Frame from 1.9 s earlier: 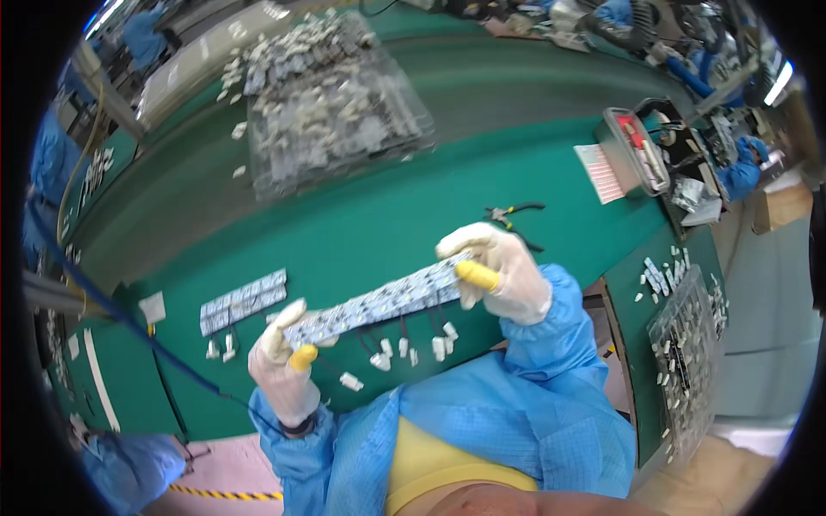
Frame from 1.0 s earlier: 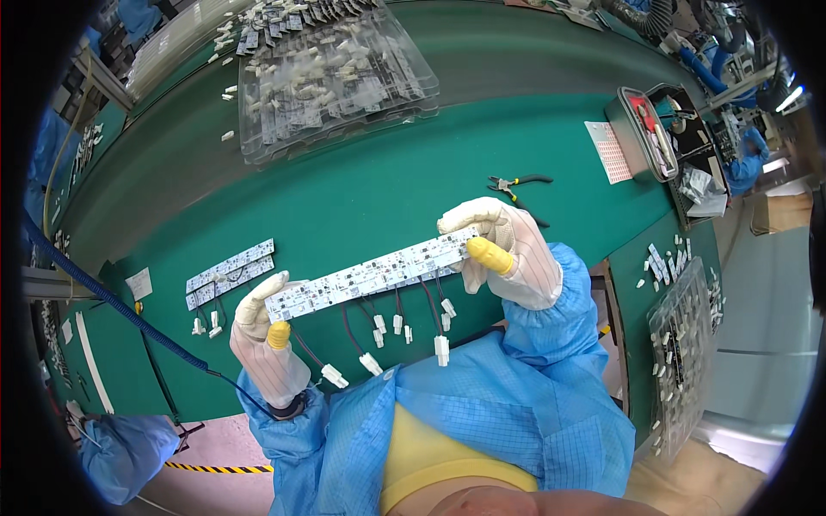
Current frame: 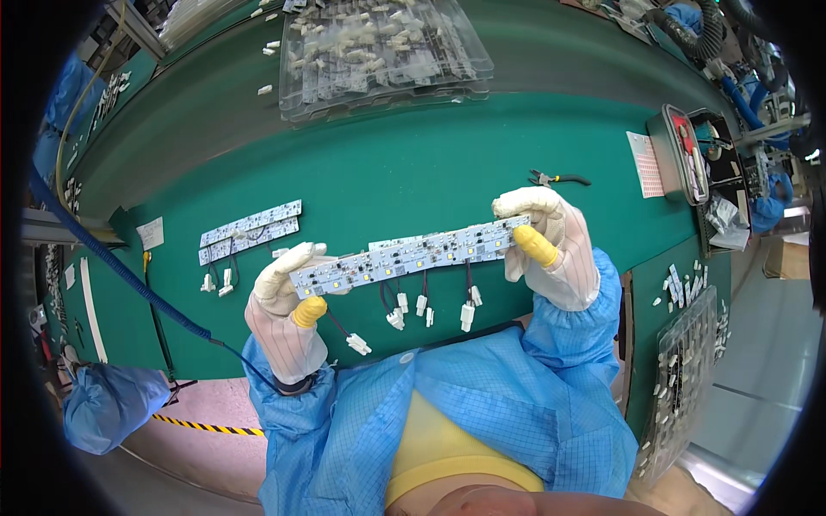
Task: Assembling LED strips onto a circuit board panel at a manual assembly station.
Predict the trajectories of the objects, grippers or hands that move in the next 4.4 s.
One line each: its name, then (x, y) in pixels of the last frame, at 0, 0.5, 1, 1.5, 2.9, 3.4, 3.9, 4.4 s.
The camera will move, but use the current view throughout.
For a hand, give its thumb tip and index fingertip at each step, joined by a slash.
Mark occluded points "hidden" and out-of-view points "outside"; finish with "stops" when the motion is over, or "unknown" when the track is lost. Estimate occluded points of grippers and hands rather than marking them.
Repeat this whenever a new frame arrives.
white LED circuit strip with three wired connectors: (409, 257) (423, 259) (418, 262) (427, 265) (383, 253) (385, 254) (385, 245) (393, 241)
left hand: (322, 308)/(300, 248) (338, 305)/(322, 255) (335, 316)/(321, 259) (361, 331)/(335, 270) (283, 262)/(278, 236) (289, 289)/(274, 241) (297, 280)/(280, 235) (290, 251)/(285, 223)
right hand: (514, 231)/(506, 208) (515, 236)/(512, 212) (529, 227)/(512, 202) (536, 213)/(518, 195) (512, 243)/(480, 221) (505, 236)/(485, 208) (503, 218)/(489, 193) (512, 237)/(487, 206)

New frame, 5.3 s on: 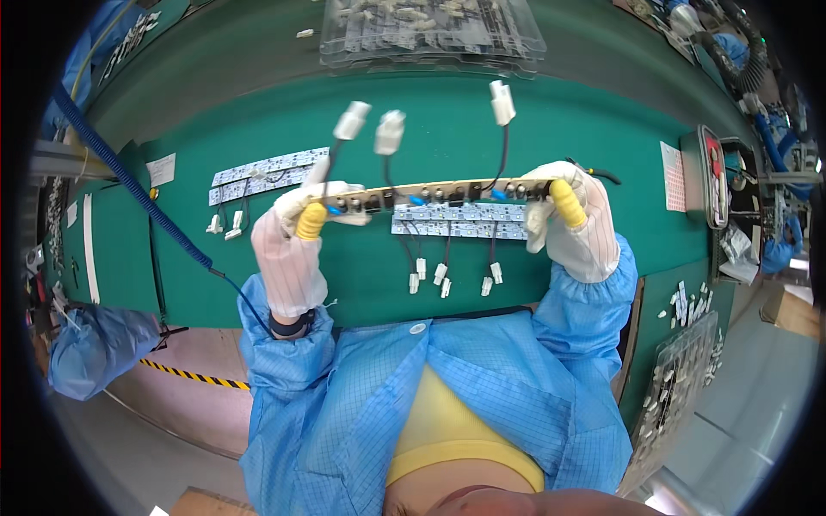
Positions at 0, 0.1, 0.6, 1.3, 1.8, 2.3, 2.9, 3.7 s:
white LED circuit strip with three wired connectors: (432, 195) (435, 200) (430, 198) (265, 150) stops
white LED circuit strip with three wired connectors: (460, 213) (460, 213) (460, 213) (460, 213) (449, 210) (427, 218) (420, 211) (416, 213)
left hand: (328, 204)/(332, 186) (320, 195)/(323, 178) (295, 201)/(329, 178) (199, 163)/(206, 143) (305, 266)/(353, 169) (356, 213)/(374, 193) (347, 195)/(365, 177) (345, 203)/(363, 185)
right hand: (557, 186)/(528, 183) (569, 196)/(525, 191) (556, 187)/(519, 191) (517, 213)/(518, 179) (552, 215)/(542, 182) (508, 232)/(510, 211) (505, 231)/(504, 208) (493, 233)/(490, 208)

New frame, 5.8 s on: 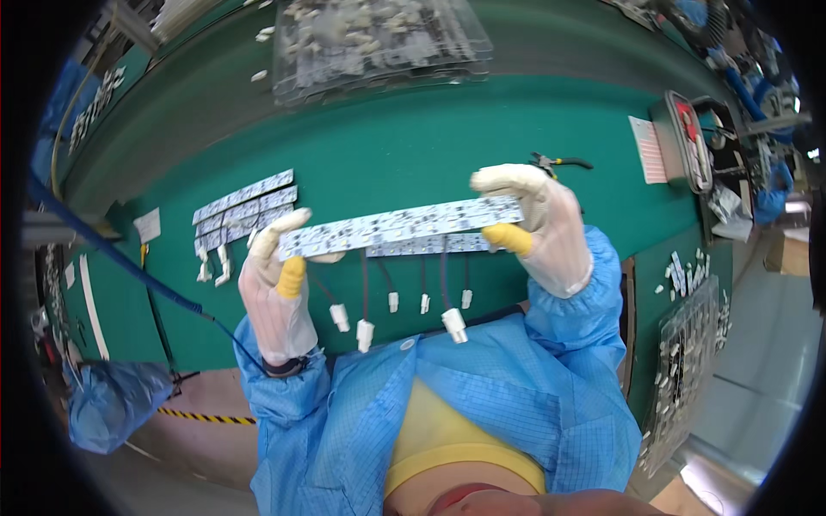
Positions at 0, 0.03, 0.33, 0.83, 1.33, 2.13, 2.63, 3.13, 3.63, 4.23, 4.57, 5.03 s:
white LED circuit strip with three wired connectors: (400, 226) (403, 224) (420, 222) (429, 228) (434, 232) (437, 232) (409, 238) (395, 236) (389, 244) (389, 237) (391, 242) (388, 235)
left hand: (295, 255)/(298, 214) (301, 253)/(304, 212) (324, 265)/(312, 216) (333, 279)/(323, 220) (329, 282)/(325, 229) (342, 303)/(330, 239) (308, 268)/(297, 227) (286, 259)/(283, 228) (279, 275)/(272, 237) (262, 255)/(270, 221) (260, 259)/(279, 226) (283, 270)/(265, 222)
right hand: (481, 240)/(483, 178) (487, 238)/(486, 177) (529, 227)/(502, 179) (544, 200)/(518, 173) (547, 207)/(518, 185) (559, 196)/(526, 167) (536, 211)/(511, 176) (520, 212)/(495, 182) (508, 223)/(492, 189) (514, 240)/(486, 196) (527, 242)/(486, 201) (514, 219)/(495, 184)

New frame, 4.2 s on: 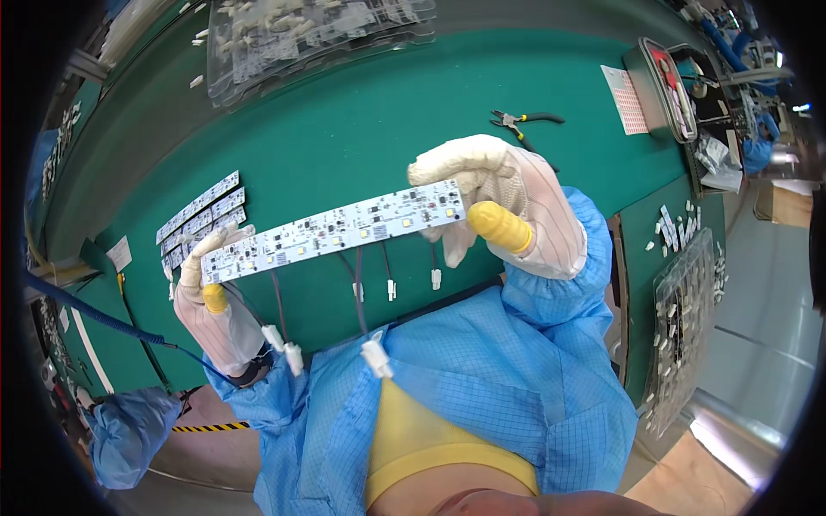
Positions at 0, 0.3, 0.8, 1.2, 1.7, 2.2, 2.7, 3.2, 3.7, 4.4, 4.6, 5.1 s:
white LED circuit strip with three wired connectors: (333, 230) (334, 235) (333, 227) (356, 216) (340, 210) (330, 221) (326, 219) (345, 211) (349, 205) (191, 175) (195, 191) (195, 191)
white LED circuit strip with three wired connectors: (373, 238) (373, 238) (373, 238) (373, 238) (373, 238) (373, 238) (373, 238) (373, 238) (373, 238) (373, 238) (370, 241) (250, 255)
left hand: (206, 273)/(215, 233) (203, 278)/(224, 236) (226, 286)/(209, 235) (256, 307)/(235, 244) (237, 297)/(234, 230) (217, 247)/(219, 212) (211, 261)/(205, 220) (253, 324)/(228, 241) (229, 239)/(233, 219) (135, 223)/(136, 202) (140, 227)/(138, 210) (254, 284)/(249, 214)
right hand: (461, 221)/(425, 171) (474, 224)/(427, 176) (464, 194)/(438, 154) (457, 155)/(439, 130) (448, 165)/(434, 136) (450, 222)/(419, 165) (457, 199)/(429, 157) (437, 146)/(419, 122) (443, 191)/(431, 182) (473, 228)/(449, 179) (461, 221)/(454, 196) (458, 152)/(449, 130)

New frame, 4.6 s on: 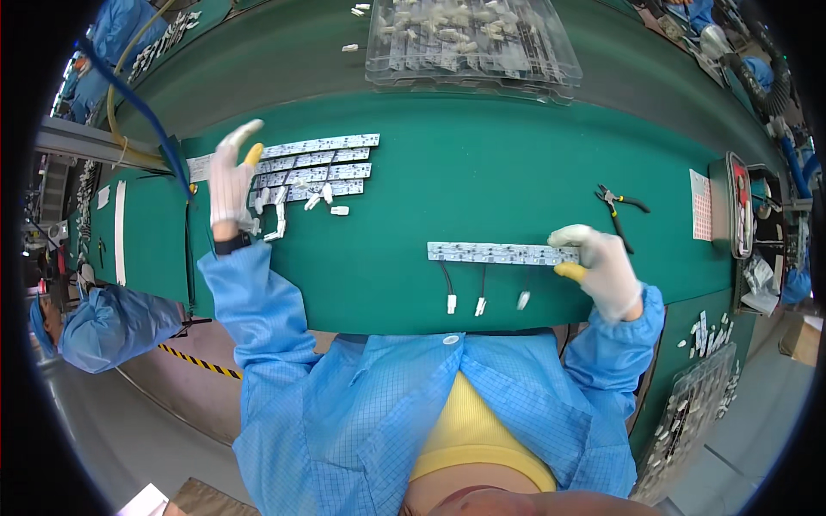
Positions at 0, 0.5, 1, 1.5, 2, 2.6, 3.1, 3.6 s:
white LED circuit strip with three wired connectors: (503, 254) (473, 221) (490, 228) (494, 229) (486, 230) (486, 226) (478, 237) (477, 213)
left hand: (252, 144)/(256, 128) (406, 247)/(407, 186) (421, 248)/(410, 208) (386, 235)/(379, 192) (361, 235)/(347, 182) (364, 237)/(350, 184) (412, 282)/(400, 214) (373, 220)/(368, 174)
right hand: (555, 268)/(559, 245) (590, 213)/(584, 193) (623, 222)/(600, 195) (608, 245)/(590, 204) (594, 254)/(577, 209) (595, 238)/(579, 203) (592, 207)/(577, 185) (594, 222)/(579, 194)

